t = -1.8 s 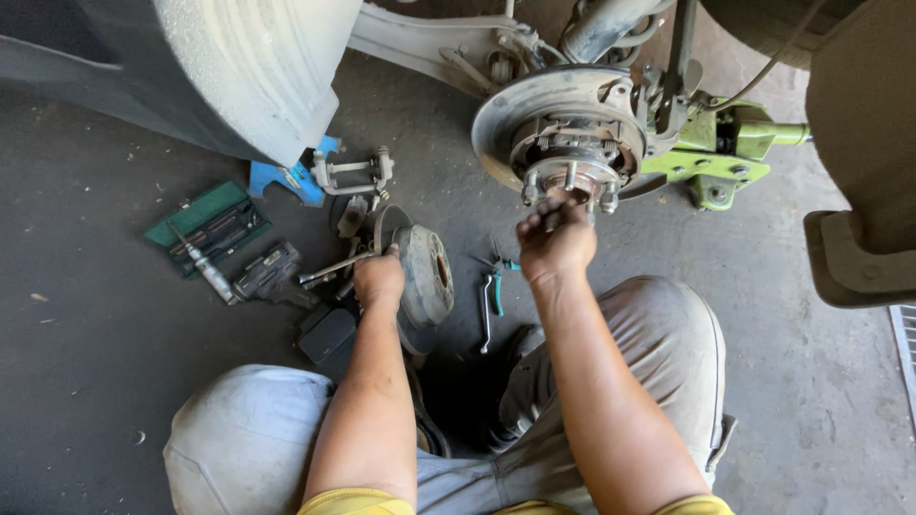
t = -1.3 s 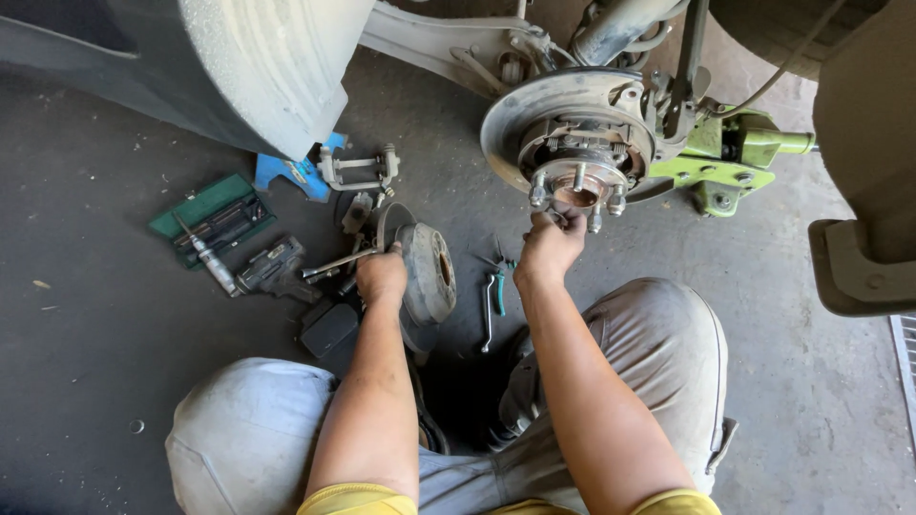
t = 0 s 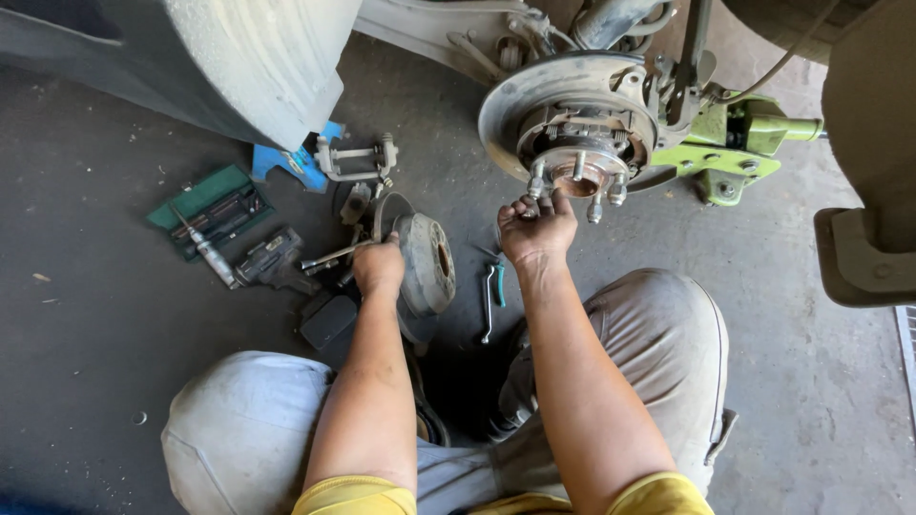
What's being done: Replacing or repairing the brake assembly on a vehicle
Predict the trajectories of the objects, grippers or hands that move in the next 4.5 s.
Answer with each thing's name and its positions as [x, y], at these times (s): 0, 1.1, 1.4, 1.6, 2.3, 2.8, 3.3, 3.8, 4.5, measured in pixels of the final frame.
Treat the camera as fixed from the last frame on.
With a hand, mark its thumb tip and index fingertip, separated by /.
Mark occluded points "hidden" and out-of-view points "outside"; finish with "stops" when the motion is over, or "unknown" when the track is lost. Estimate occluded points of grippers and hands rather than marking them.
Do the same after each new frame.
right hand: [558, 186]/[544, 193] [548, 184]/[534, 184] [560, 178]/[533, 185] [550, 176]/[540, 186] [552, 178]/[530, 180] [541, 172]/[541, 185] [548, 175]/[535, 188] [552, 182]/[524, 179] [551, 173]/[533, 187]

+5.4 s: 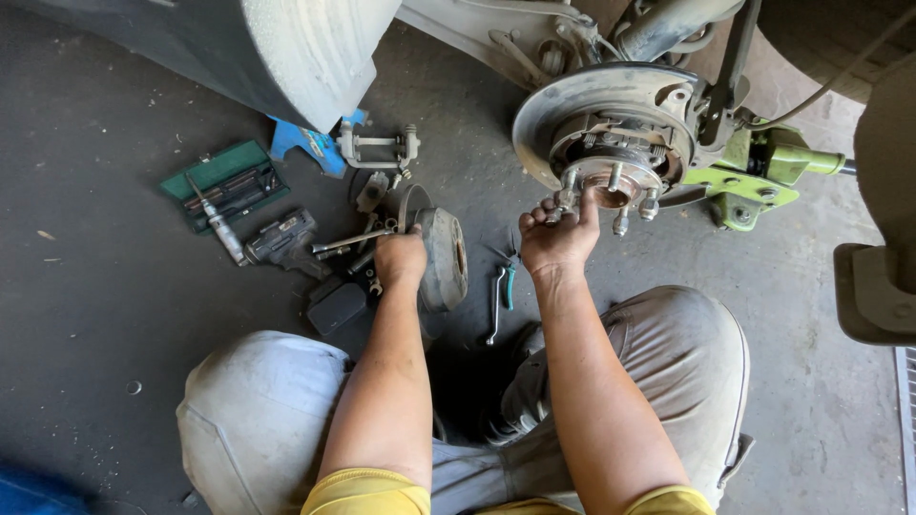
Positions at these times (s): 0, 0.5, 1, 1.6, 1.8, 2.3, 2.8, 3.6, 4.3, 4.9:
brake rotor: [437, 257] [439, 258] [439, 259] [442, 259] [443, 259] [441, 257] [440, 259] [443, 270] [411, 243] [421, 247]
chrome lug nut: [565, 197] [568, 202] [566, 200] [572, 201] hidden hidden hidden [504, 221] hidden hidden
left hand: [419, 231]/[405, 246] [419, 230]/[406, 245] [420, 231]/[406, 245] [420, 232]/[405, 244] [419, 233]/[405, 245] [418, 231]/[404, 242] [419, 231]/[405, 245] [423, 245]/[418, 256] [422, 259]/[409, 263] [431, 261]/[426, 264]
right hand: [588, 183]/[565, 194] [597, 186]/[568, 197] [581, 194]/[565, 196] [569, 188]/[580, 205] [573, 190]/[587, 210] [562, 188]/[582, 203] [573, 188]/[571, 202] [513, 198]/[508, 204] [442, 200]/[441, 195] [444, 204]/[445, 195]

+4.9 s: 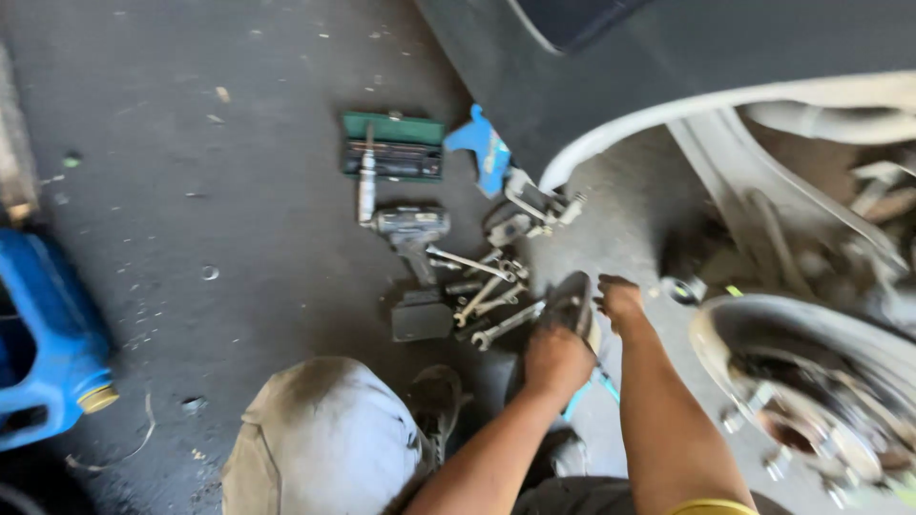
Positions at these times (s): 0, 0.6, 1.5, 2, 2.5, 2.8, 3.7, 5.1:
brake rotor: [570, 320] [605, 349] [600, 354] [596, 361] [600, 378] stops
chrome lug nut: [914, 501] [914, 501] [914, 501] [914, 501] outside outside outside outside
left hand: [575, 342]/[561, 337] [606, 338]/[586, 338] [605, 335]/[575, 333] [606, 341]/[576, 339] [609, 353]/[580, 351] stops
right hand: [600, 284]/[603, 273] [814, 456]/[801, 453] outside outside/[911, 513] outside/[909, 513] outside outside outside

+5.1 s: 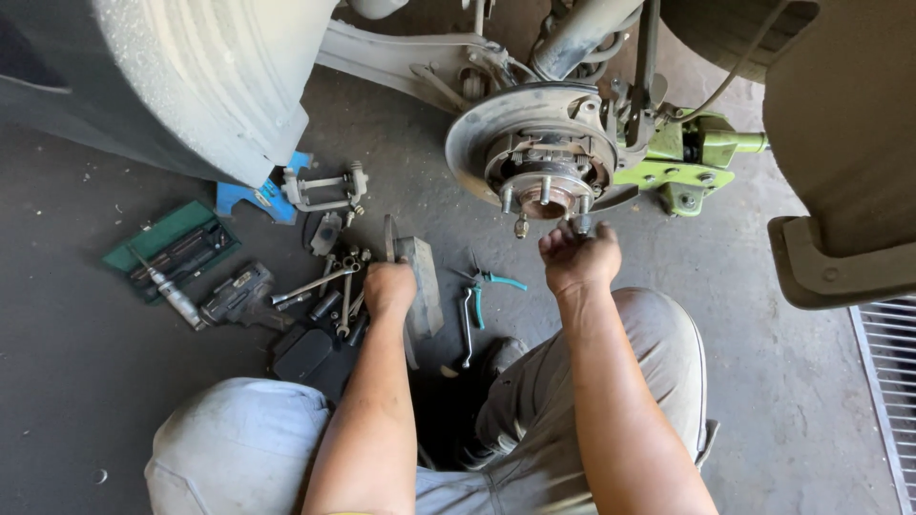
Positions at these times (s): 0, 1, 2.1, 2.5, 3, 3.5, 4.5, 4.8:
right hand: [614, 215]/[590, 223] [584, 217]/[597, 220] [569, 231]/[552, 233] [570, 226]/[558, 231] [567, 226]/[568, 240] [583, 231]/[555, 238] [569, 231]/[564, 242] [571, 224]/[565, 238]

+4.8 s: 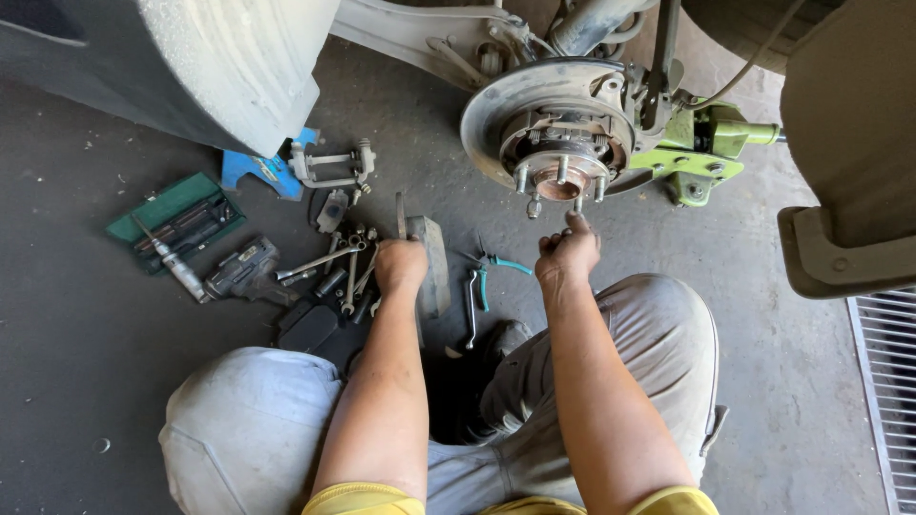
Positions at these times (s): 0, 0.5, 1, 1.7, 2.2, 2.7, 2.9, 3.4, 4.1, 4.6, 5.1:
chrome lug nut: [575, 217] [578, 222] [578, 221] [576, 223] [576, 223] [576, 219] [576, 225] [539, 240] hidden hidden hidden
right hand: [588, 207]/[581, 222] [599, 213]/[579, 224] [597, 220]/[567, 220] [605, 215]/[575, 223] [592, 218]/[567, 219] [587, 210]/[579, 219] [599, 205]/[573, 220] [554, 225]/[548, 227] [539, 211]/[544, 217] [556, 205]/[536, 216] [552, 204]/[540, 212]

